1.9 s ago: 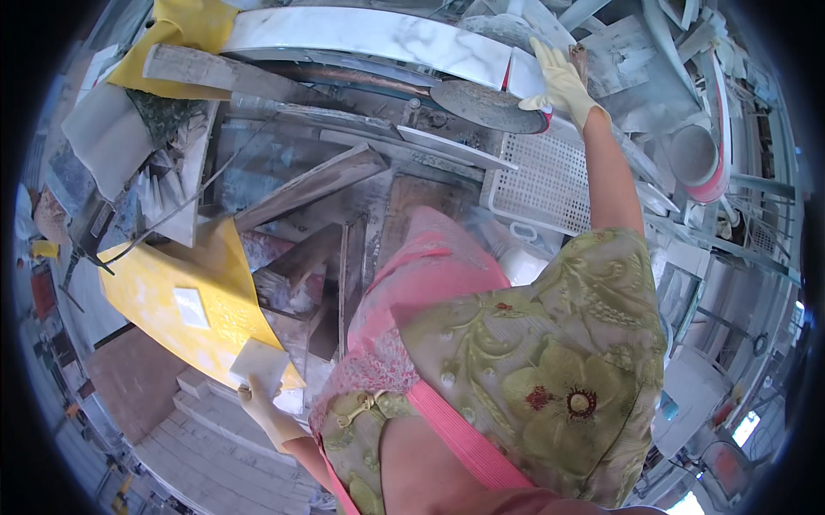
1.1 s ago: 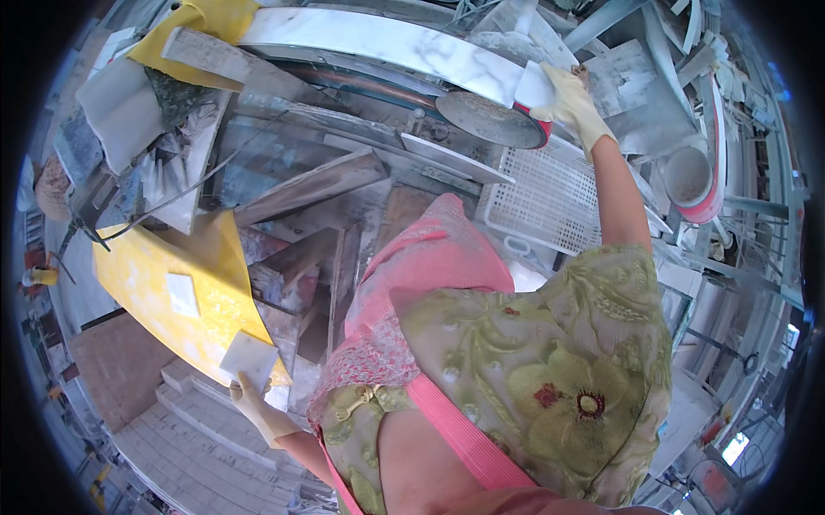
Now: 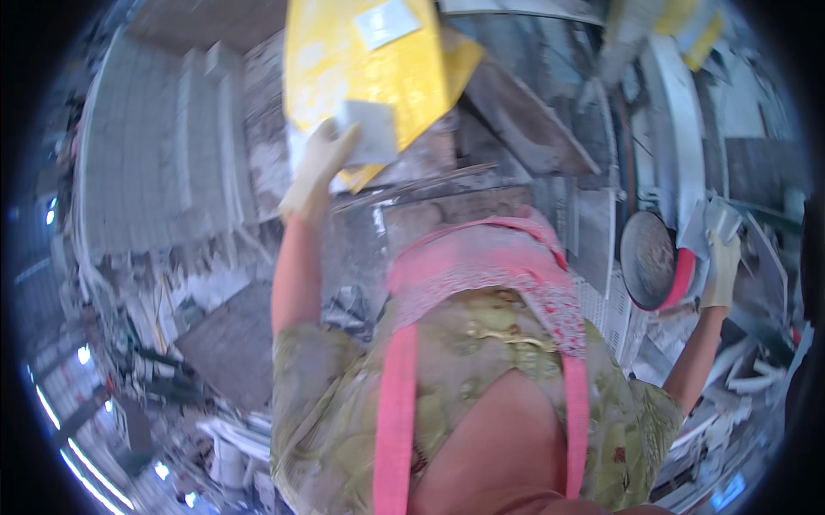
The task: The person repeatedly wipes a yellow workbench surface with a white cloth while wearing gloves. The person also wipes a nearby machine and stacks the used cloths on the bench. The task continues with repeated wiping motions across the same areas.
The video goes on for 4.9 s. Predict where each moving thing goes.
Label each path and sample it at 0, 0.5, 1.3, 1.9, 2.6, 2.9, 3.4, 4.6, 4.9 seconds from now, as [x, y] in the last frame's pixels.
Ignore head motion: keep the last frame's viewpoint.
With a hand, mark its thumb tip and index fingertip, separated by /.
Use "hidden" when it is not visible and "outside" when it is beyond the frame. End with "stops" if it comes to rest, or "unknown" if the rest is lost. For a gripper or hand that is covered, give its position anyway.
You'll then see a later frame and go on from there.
stack of white marble tiles: [367, 133] [346, 94] [340, 99] [340, 100] [341, 100] [341, 100] [339, 100] [340, 105] [338, 114]
small bunch of white marble tiles: [710, 227] [387, 71] [360, 92] [358, 95] [359, 96] [358, 96] [357, 96] [376, 79] [398, 89]
left hand: [354, 127]/[344, 132] [343, 84]/[334, 99] [336, 89]/[333, 106] [335, 92]/[332, 109] [334, 89]/[334, 105] [335, 89]/[335, 105] [335, 90]/[334, 106] [329, 91]/[332, 104] [314, 110]/[321, 112]
right hand: [712, 223]/[715, 211] [371, 73]/[379, 75] [377, 129]/[366, 61] [363, 139]/[356, 62] [374, 137]/[369, 69] [362, 134]/[363, 63] [360, 135]/[354, 61] [355, 105]/[375, 62] [412, 93]/[428, 63]

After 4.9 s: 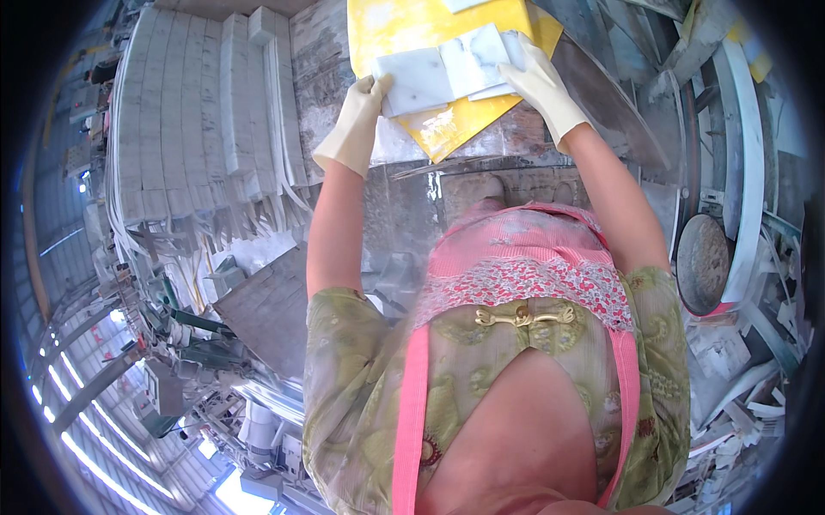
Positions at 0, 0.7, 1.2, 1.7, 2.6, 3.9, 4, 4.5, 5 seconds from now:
stack of white marble tiles: [414, 81] [473, 52] [498, 43] [487, 62] [477, 76] [357, 91] [354, 95] stops
left hand: [388, 75]/[393, 78] [433, 59]/[449, 51] [504, 71]/[483, 60] [492, 72]/[477, 61] [469, 70]/[474, 71] [337, 80]/[342, 86] [335, 86]/[343, 94] [332, 86]/[338, 91] [328, 86]/[334, 91]
right hand: [496, 66]/[511, 37] [465, 73]/[493, 19] [487, 26]/[510, 0] outside/[511, 5] [499, 88]/[510, 20] [715, 282]/[738, 285] [711, 282]/[737, 290] [698, 292]/[726, 295] [706, 284]/[739, 279]

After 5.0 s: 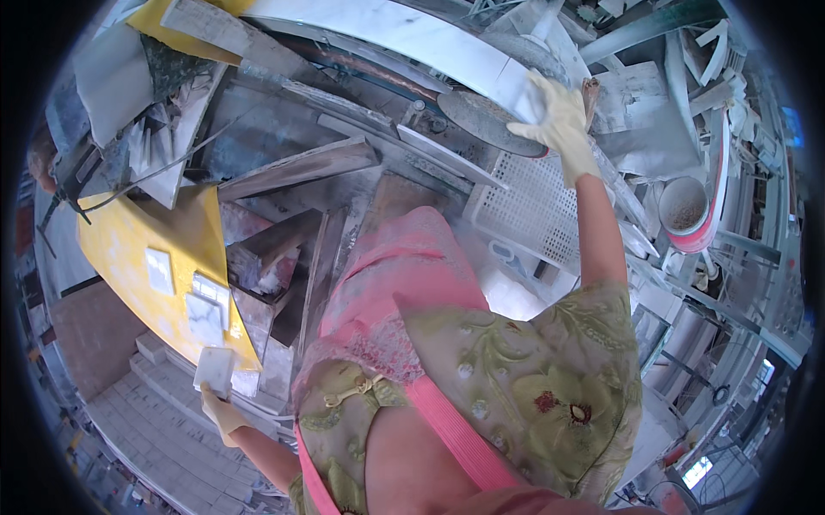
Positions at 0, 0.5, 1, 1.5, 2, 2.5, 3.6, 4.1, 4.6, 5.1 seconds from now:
stack of white marble tiles: [214, 370] [218, 367] [215, 353] [197, 354] [210, 355] [213, 363] [216, 349] stops
grey-veined marble tile: [204, 318] [204, 318] [204, 318] [204, 318] [204, 318] [204, 318] [204, 318] [207, 314] [210, 310] [205, 297]
small bunch of white marble tiles: [526, 98] [372, 175] [216, 293] hidden hidden hidden hidden hidden hidden hidden
small bunch of white marble tiles: hidden hidden hidden [464, 94] [484, 70] [455, 54] [404, 43] [193, 366] hidden hidden
left hand: [200, 384]/[207, 376] [207, 375]/[209, 363] [206, 363]/[214, 358] [197, 352]/[214, 344] [195, 351]/[193, 359] [194, 359]/[196, 361] [206, 347]/[208, 354] [200, 358]/[206, 352] [215, 353]/[206, 369] [214, 349]/[207, 368]
right hand: [514, 128]/[528, 76] [532, 90]/[527, 62] [206, 299]/[199, 291] [191, 376]/[193, 364] [487, 99]/[499, 56] [459, 70]/[461, 34] [411, 28]/[420, 15] [193, 348]/[192, 328] [226, 307]/[187, 299] [228, 304]/[185, 298]

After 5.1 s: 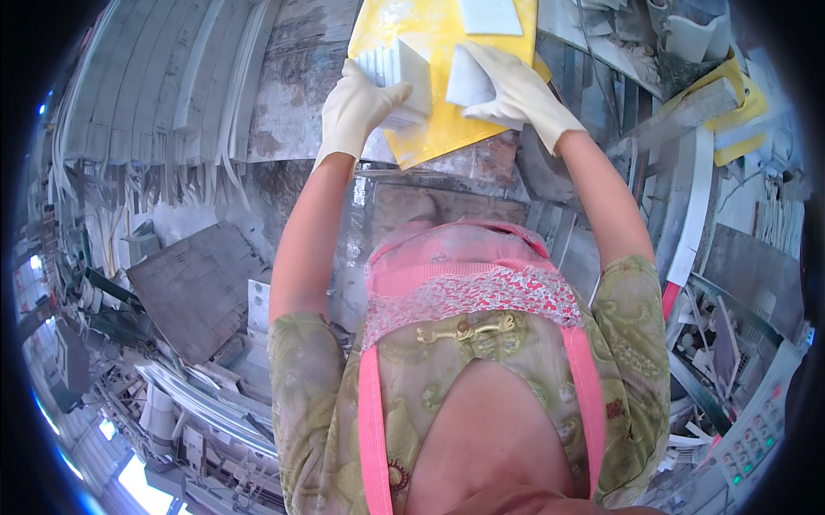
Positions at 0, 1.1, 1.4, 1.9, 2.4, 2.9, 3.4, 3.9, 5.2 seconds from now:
stack of white marble tiles: [396, 82] [399, 81] [391, 81] [406, 76] [405, 73] [401, 79] [419, 73] [415, 73] [438, 74]
grey-veined marble tile: [470, 77] [471, 81] [419, 64] hidden hidden hidden hidden hidden hidden
small bunch of white marble tiles: hidden hidden hidden hidden hidden [681, 294] [682, 280] [684, 268] [476, 73]
left hand: [408, 91]/[350, 73] [410, 90]/[349, 66] [399, 73]/[353, 61] [444, 90]/[361, 55] [430, 80]/[358, 67] [415, 81]/[372, 53] [435, 80]/[384, 50] [429, 75]/[373, 47] [455, 57]/[395, 54]
right hand: [465, 108]/[465, 48] [489, 122]/[471, 51] [414, 110]/[425, 28] [425, 121]/[443, 50] [401, 108]/[430, 67] [653, 237]/[662, 228] [654, 294]/[675, 282] [666, 267]/[688, 250] [442, 124]/[486, 71]

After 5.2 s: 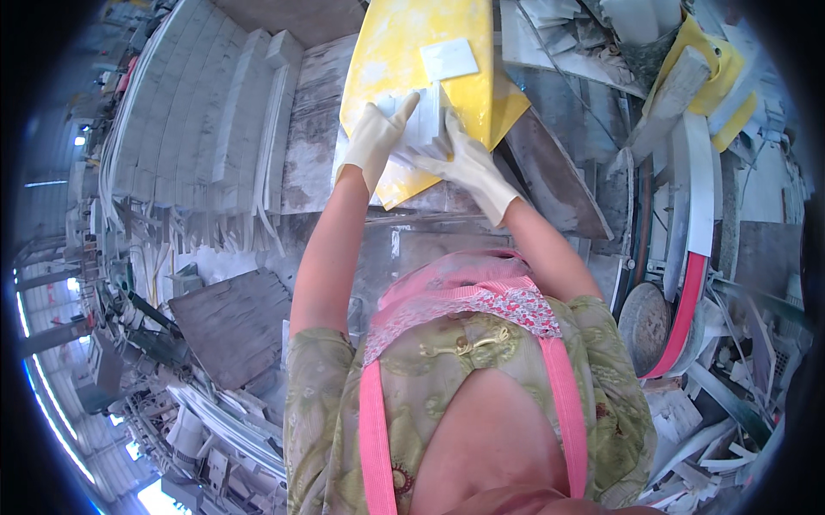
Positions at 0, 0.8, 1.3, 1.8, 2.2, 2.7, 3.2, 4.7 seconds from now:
stack of white marble tiles: [410, 122] [428, 119] [423, 117] [386, 131] [386, 127] [327, 101] outside outside
left hand: [416, 105]/[376, 111] [407, 150]/[379, 124] [430, 133]/[360, 121] [398, 122]/[402, 121] [400, 127]/[399, 124] [336, 109]/[367, 104] outside outside
right hand: [417, 166]/[456, 112] [415, 166]/[433, 90] [413, 167]/[433, 92] [428, 136]/[440, 119] [433, 164]/[432, 128] [372, 98]/[385, 99] [412, 63]/[427, 43] [399, 58]/[418, 39]

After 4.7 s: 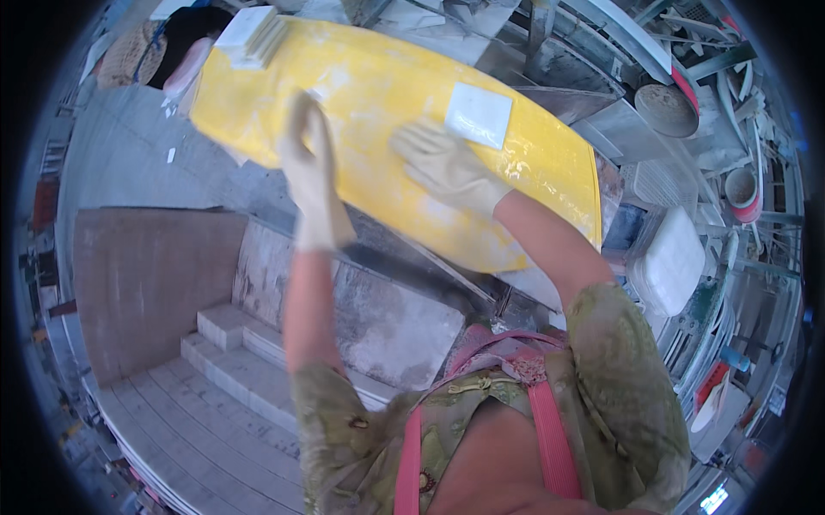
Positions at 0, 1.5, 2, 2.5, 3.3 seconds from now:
plain white square tile: [478, 115] [528, 193] [519, 213] [533, 160] [554, 118]
left hand: [318, 114]/[305, 99] [522, 235]/[508, 203] [494, 253]/[485, 223] [524, 190]/[510, 167] [603, 144]/[573, 134]
right hand: [413, 174]/[399, 138] [594, 171]/[575, 183] [585, 233]/[567, 230] [600, 149]/[576, 151] [592, 100]/[588, 113]

